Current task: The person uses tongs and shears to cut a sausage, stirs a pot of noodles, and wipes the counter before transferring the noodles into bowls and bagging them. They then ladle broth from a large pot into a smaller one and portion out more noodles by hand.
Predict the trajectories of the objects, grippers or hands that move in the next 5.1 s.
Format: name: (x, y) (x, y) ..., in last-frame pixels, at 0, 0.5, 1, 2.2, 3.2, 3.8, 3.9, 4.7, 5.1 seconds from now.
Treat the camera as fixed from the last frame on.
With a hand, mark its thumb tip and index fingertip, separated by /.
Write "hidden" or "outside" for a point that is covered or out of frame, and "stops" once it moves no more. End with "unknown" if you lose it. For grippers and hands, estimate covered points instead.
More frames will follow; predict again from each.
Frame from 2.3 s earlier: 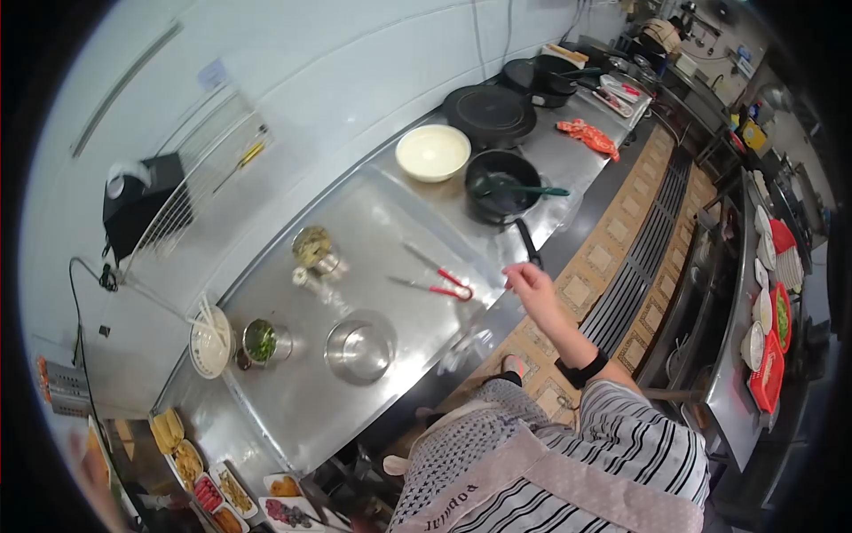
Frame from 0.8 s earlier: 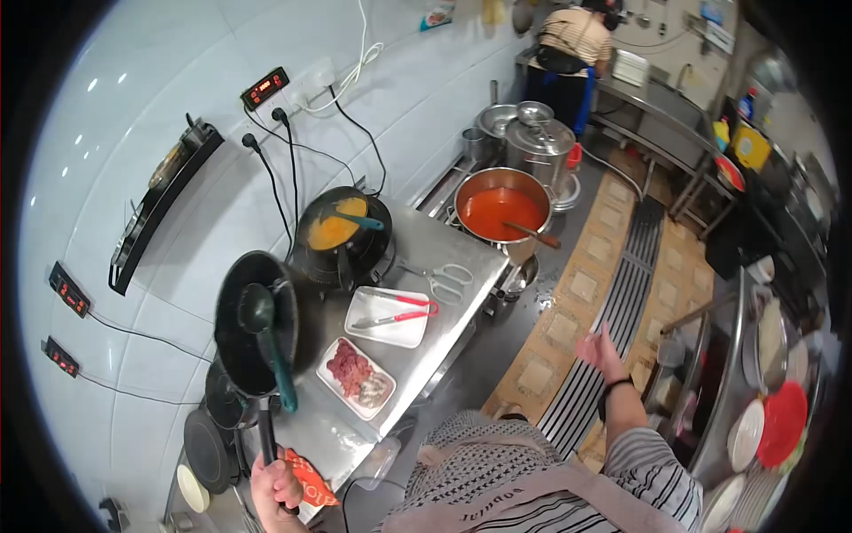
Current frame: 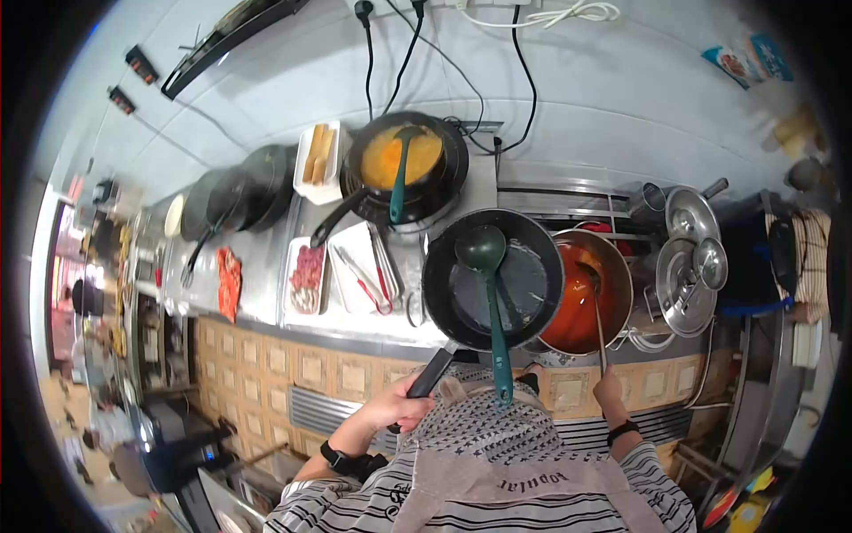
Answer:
small black saucepan: (493, 281) (517, 342) (554, 358) (559, 344) (557, 337) (561, 339) (565, 339) (475, 375) (263, 373)
green plastic ladle: (493, 304) (521, 358) (554, 373) (568, 373) (555, 349) (559, 351) (563, 354) (489, 397) (279, 385)
long metal ladle with wooden handle: (596, 313) (599, 342) (595, 344) (634, 388) (608, 317) (641, 370) (643, 385) (627, 395) (542, 341)
left hand: (432, 408)/(428, 397) (476, 449)/(470, 443) (507, 442)/(500, 442) (524, 391)/(522, 403) (515, 393)/(514, 396) (518, 401)/(513, 397) (523, 402)/(519, 397) (439, 467)/(435, 463) (271, 452)/(269, 451)
right hand: (601, 380)/(608, 364) (611, 373)/(607, 371) (593, 371)/(592, 364) (651, 462)/(646, 436) (613, 389)/(621, 364) (635, 449)/(634, 427) (635, 467)/(638, 440) (632, 455)/(633, 440) (559, 371)/(561, 369)

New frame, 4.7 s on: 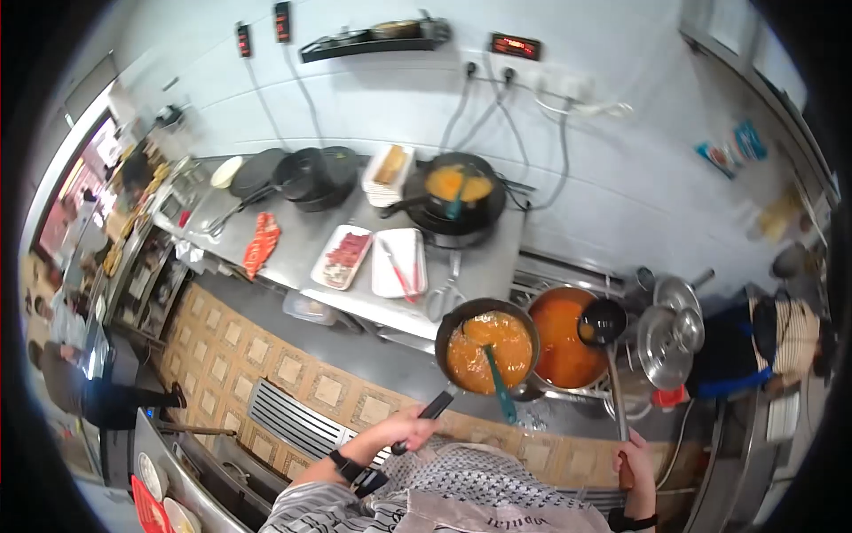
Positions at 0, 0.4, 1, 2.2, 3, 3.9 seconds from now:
small black saucepan: (487, 346) (298, 309) (217, 221) (250, 167) stops
green plastic ladle: (494, 373) (304, 324) (221, 225) (251, 171) stops
long metal ladle with wooden handle: (614, 377) (546, 353) hidden hidden hidden hidden
left hand: (437, 426)/(432, 425) (261, 378)/(258, 377) (204, 255)/(201, 257) (202, 169)/(205, 164) (263, 193)/(260, 200) (259, 192)/(259, 197)
right hand: (618, 448)/(617, 435) (549, 385)/(550, 385) (501, 317)/(510, 315) (244, 49)/(240, 39) (277, 224)/(290, 217) (247, 47)/(239, 40)

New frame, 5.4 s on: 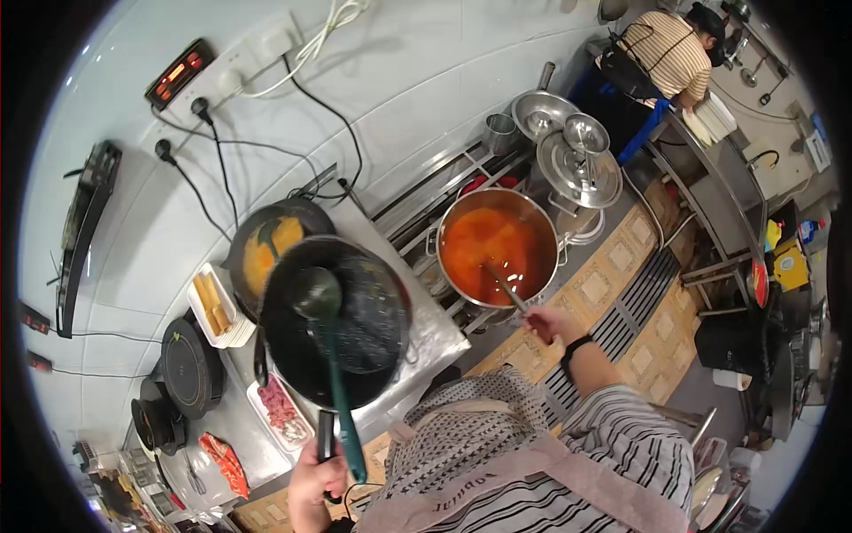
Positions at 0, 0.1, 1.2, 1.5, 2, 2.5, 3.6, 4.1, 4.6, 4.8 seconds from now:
black saucepan: (334, 321) (424, 292) (522, 307) (521, 295) (513, 285) (508, 287) (517, 285) (521, 309) (361, 455) (271, 469)
green plastic ladle: (332, 362) (423, 327) (538, 314) (534, 303) (546, 298) (528, 296) (548, 287) (550, 299) (382, 447) (279, 463)
long metal ladle with wooden handle: (511, 293) (509, 285) (564, 250) (590, 262) (591, 278) (548, 242) (606, 285) (627, 266) (545, 266) (512, 279)
left hand: (345, 462)/(336, 452) (420, 433)/(410, 426) (523, 381)/(519, 386) (523, 363)/(515, 369) (514, 351)/(504, 355) (513, 355)/(506, 359) (525, 356)/(515, 356) (537, 394)/(531, 398) (428, 521)/(424, 522) (339, 531)/(336, 531)
right hand: (527, 318)/(530, 324) (521, 308)/(518, 311) (618, 281)/(603, 275) (658, 301)/(637, 290) (659, 329)/(644, 306) (605, 294)/(595, 268) (655, 343)/(641, 318) (685, 310)/(668, 298) (579, 305)/(571, 296) (545, 305)/(543, 301)

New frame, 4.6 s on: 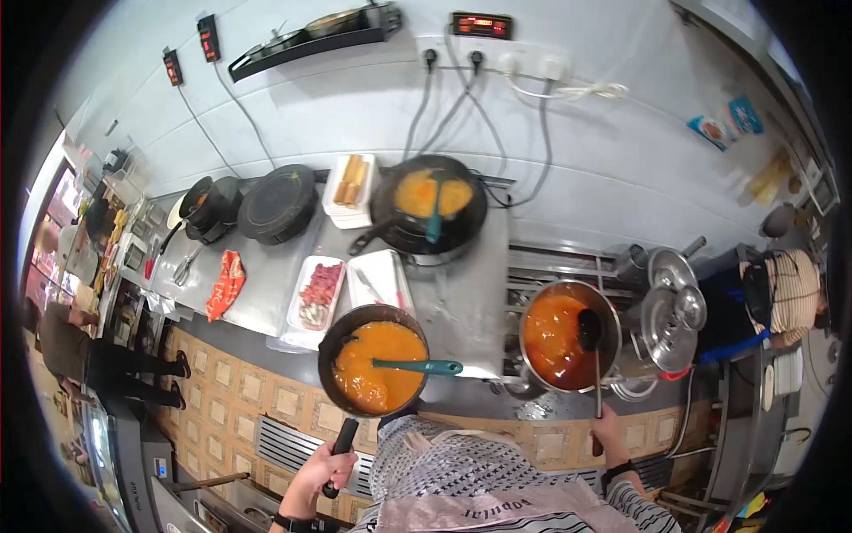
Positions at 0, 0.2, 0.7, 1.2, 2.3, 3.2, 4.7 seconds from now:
black saucepan: (374, 360) (287, 309) (252, 208) (260, 188) stops
green plastic ladle: (402, 365) (311, 313) (269, 206) (277, 180) stops
long metal ladle with wooden handle: (596, 369) (571, 364) (545, 371) stops
grey kitchen shears: (440, 319) (440, 319) (440, 319) (440, 319) (440, 319) (423, 320) (459, 256)
left hand: (355, 458)/(350, 455) (273, 399)/(270, 397) (236, 260)/(232, 263) (236, 224)/(238, 229) (311, 298)/(311, 285) (298, 289)/(303, 284) (291, 275)/(297, 271)
right hand: (594, 418)/(595, 408) (571, 400)/(571, 397) (444, 225)/(464, 210) (431, 211)/(438, 202) (463, 306)/(469, 297) (395, 317)/(418, 306) (433, 253)/(453, 246)

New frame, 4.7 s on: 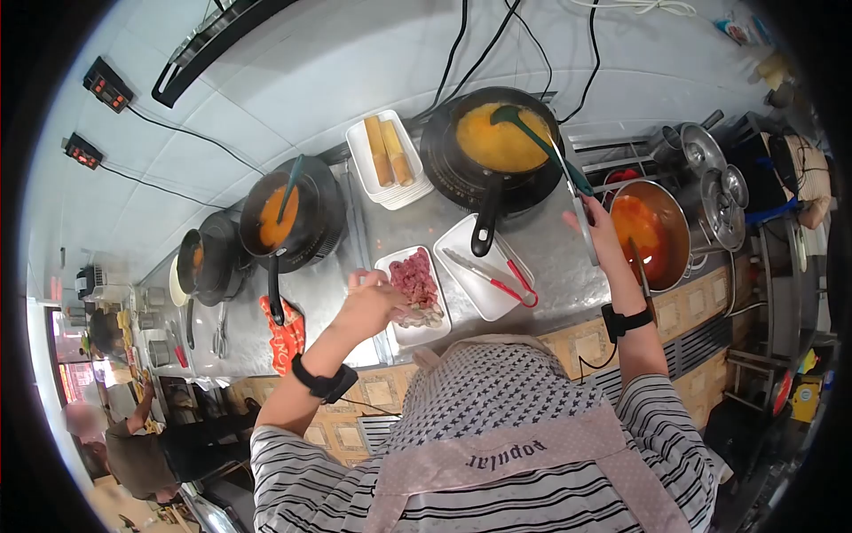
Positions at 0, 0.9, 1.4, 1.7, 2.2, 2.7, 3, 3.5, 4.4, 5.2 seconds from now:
grey kitchen shears: (578, 207) (542, 169) (535, 165) (531, 166) (535, 183) (539, 178) (547, 178) (544, 182) (557, 267) (554, 275)
pale pink sausage strip: (403, 314) (477, 116) (474, 123) (485, 121) (488, 116) (486, 107) (481, 111) (489, 108) hidden hidden
left hand: (401, 310)/(405, 301) (470, 101)/(471, 106) (475, 103)/(477, 111) (485, 103)/(485, 111) (477, 82)/(478, 84) (471, 80)/(474, 81) (470, 93)/(472, 93) (482, 109)/(478, 105) (407, 315)/(399, 303) (391, 300)/(382, 287)
right hand: (566, 217)/(574, 199) (566, 151)/(519, 177) (555, 140)/(511, 171) (550, 151)/(512, 178) (560, 171)/(519, 196) (563, 167)/(519, 190) (562, 163)/(525, 188) (554, 162)/(522, 190) (563, 287)/(571, 262) (451, 310)/(444, 289)

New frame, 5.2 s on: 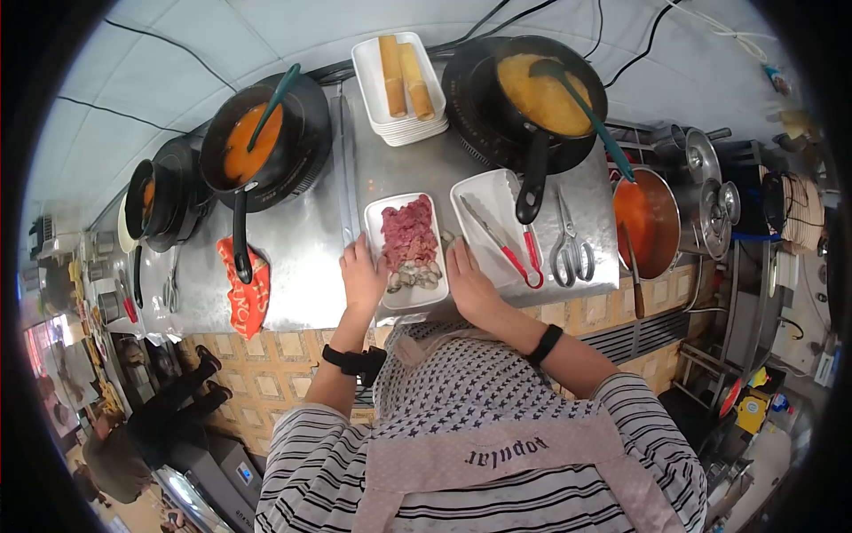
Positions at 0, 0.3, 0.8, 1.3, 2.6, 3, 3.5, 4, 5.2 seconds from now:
white tray of raw meat: (407, 249) (394, 253) (372, 253) (382, 180) (485, 81) (474, 80) (479, 81) (476, 80) (432, 126)
red-handled metal tongs: (507, 240) (507, 240) (507, 240) (501, 233) (543, 106) (572, 91) (541, 115) (568, 91) (616, 146)
left hand: (385, 256)/(376, 239) (368, 273)/(361, 264) (345, 272)/(337, 257) (357, 217)/(342, 187) (492, 107)/(479, 88) (478, 107)/(468, 90) (485, 109)/(468, 89) (482, 110)/(465, 90) (415, 163)/(413, 139)
right hand: (458, 275)/(452, 250) (441, 252)/(441, 235) (438, 268)/(436, 258) (517, 254)/(539, 211) (560, 121)/(603, 95) (577, 119)/(612, 105) (556, 134)/(599, 102) (573, 119)/(614, 98) (618, 180)/(636, 159)

